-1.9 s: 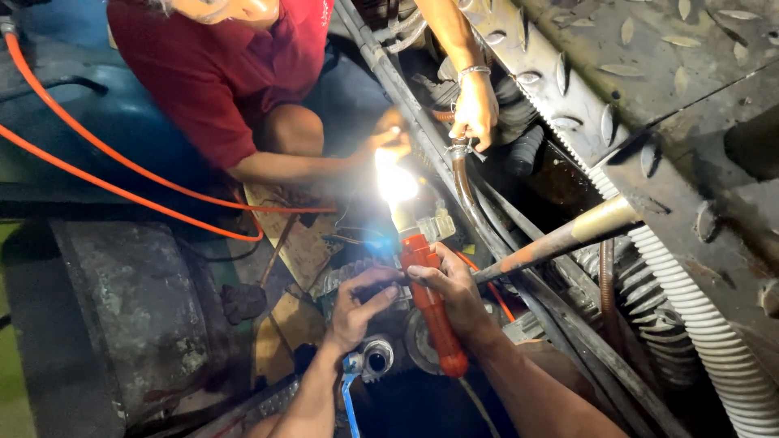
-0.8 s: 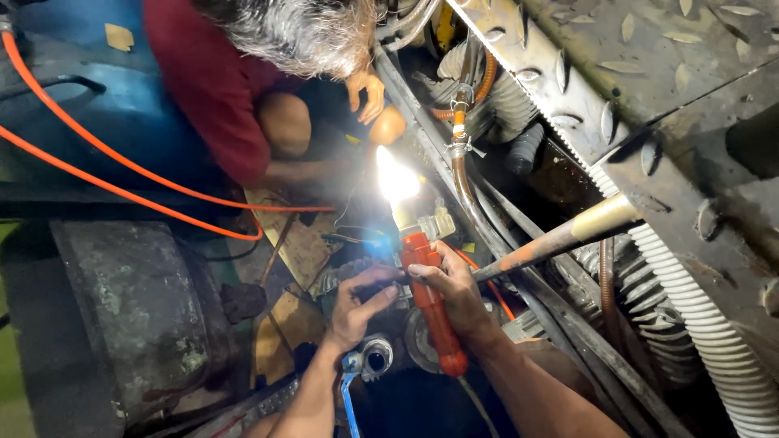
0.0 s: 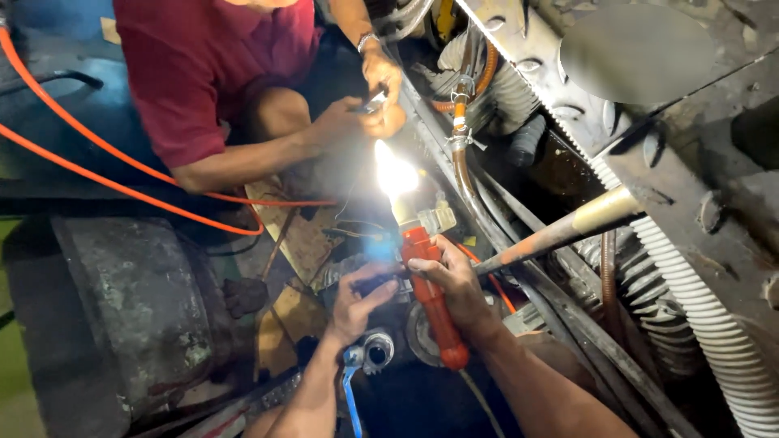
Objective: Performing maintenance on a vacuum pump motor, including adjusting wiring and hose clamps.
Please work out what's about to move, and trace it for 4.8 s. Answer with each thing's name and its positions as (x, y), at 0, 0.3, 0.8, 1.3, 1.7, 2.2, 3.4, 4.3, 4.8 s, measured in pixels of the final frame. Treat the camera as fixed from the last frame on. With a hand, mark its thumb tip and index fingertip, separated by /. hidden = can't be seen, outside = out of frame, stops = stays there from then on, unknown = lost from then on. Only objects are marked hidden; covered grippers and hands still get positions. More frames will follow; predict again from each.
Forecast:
work lamp with orange handle: (421, 262) (422, 264) (423, 263) (421, 263) (421, 264) (421, 264) (420, 256) (398, 275) (396, 271)
left hand: (402, 284)/(400, 272) (400, 285)/(403, 272) (401, 285)/(404, 272) (401, 285)/(404, 272) (402, 285)/(405, 271) (402, 285)/(405, 273) (397, 277)/(394, 267) (360, 317)/(395, 357) (381, 320)/(394, 364)
right hand: (405, 260)/(413, 258) (407, 261)/(414, 259) (405, 262)/(412, 260) (406, 262)/(413, 260) (406, 262)/(413, 262) (407, 261)/(414, 259) (406, 255)/(412, 253) (392, 279)/(395, 274) (395, 275)/(385, 268)

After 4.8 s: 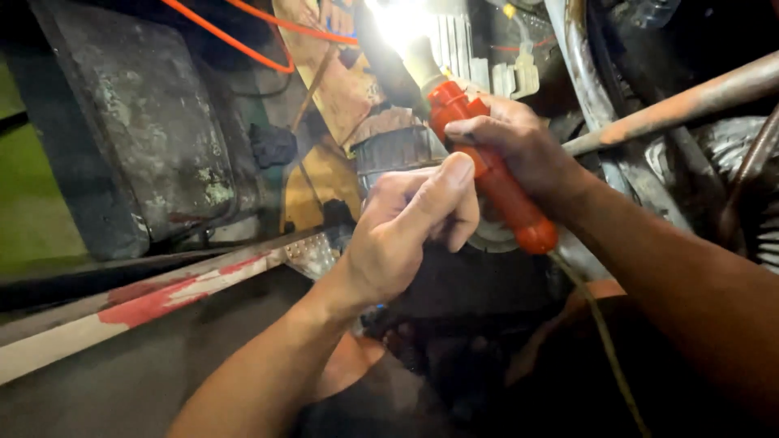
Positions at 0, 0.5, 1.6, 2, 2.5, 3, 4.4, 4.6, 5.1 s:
work lamp with orange handle: (464, 125) (498, 98) (559, 107) (577, 99) (573, 112) (547, 141) (558, 125) (569, 126) (573, 137)
left hand: (455, 165)/(460, 238) (413, 162)/(434, 238) (372, 178)/(424, 222) (360, 125)/(403, 203) (551, 154)/(490, 172) (531, 242)/(521, 222) (549, 308)/(496, 291) (558, 305)/(514, 290) (557, 291)/(513, 287)
right hand: (464, 126)/(445, 122) (500, 104)/(479, 94) (574, 93)/(537, 86) (572, 127)/(545, 97) (575, 125)/(553, 120) (558, 160)/(543, 164) (595, 152)/(544, 155) (608, 160)/(536, 144) (605, 174)/(544, 159)

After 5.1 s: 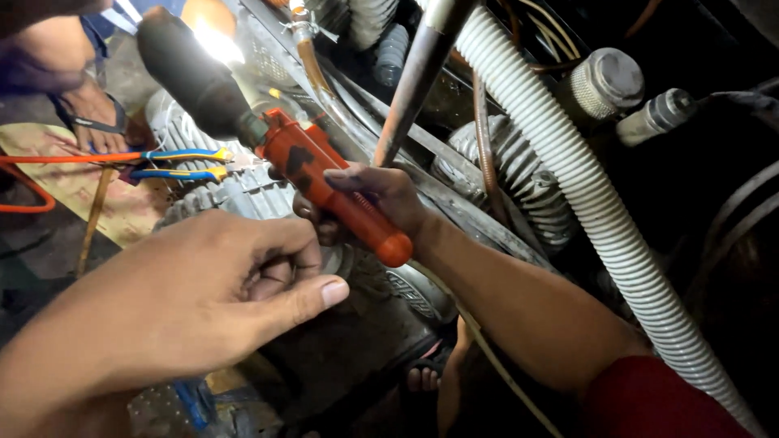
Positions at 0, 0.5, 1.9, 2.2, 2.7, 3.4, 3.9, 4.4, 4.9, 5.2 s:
work lamp with orange handle: (298, 153) (305, 156) (314, 165) (314, 170) (307, 174) (333, 150) (335, 151) (334, 154) (333, 154) (324, 156)
left hand: (325, 296)/(284, 310) (333, 295)/(292, 320) (331, 301)/(297, 322) (324, 299)/(292, 318) (319, 294)/(294, 310) (314, 292)/(301, 303) (318, 291)/(300, 301) (328, 292)/(301, 305) (342, 288)/(315, 295) (335, 279)/(306, 280)
right hand: (336, 175)/(292, 182) (341, 176)/(305, 186) (349, 186)/(301, 185) (348, 191)/(307, 191) (341, 204)/(313, 194) (371, 194)/(317, 170) (373, 194)/(325, 174) (373, 195)/(327, 174) (377, 193)/(319, 174) (361, 190)/(308, 174)

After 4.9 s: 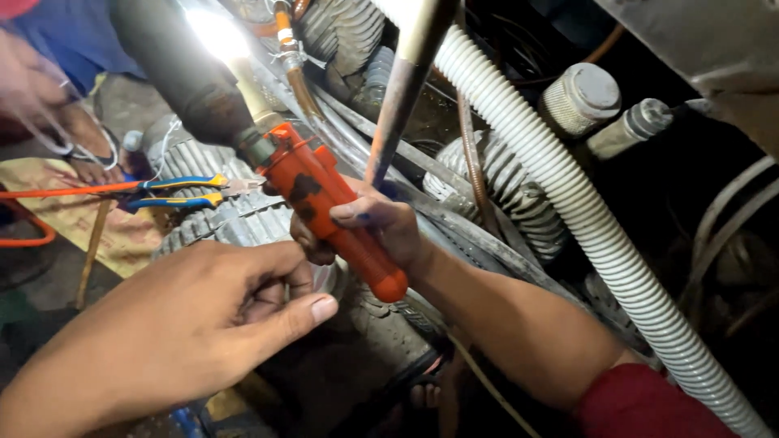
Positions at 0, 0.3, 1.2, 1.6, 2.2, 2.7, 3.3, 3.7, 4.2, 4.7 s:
work lamp with orange handle: (301, 174) (293, 175) (284, 193) (271, 204) (263, 209) stops
left hand: (315, 310)/(288, 318) (306, 301)/(278, 303) (304, 305)/(279, 302) (305, 306)/(275, 306) stops
right hand: (347, 211)/(288, 194) (332, 208)/(279, 193) (324, 216)/(310, 212) (308, 232)/(272, 221) (303, 239)/(267, 227) (302, 237)/(270, 224) (301, 236)/(270, 224) stops

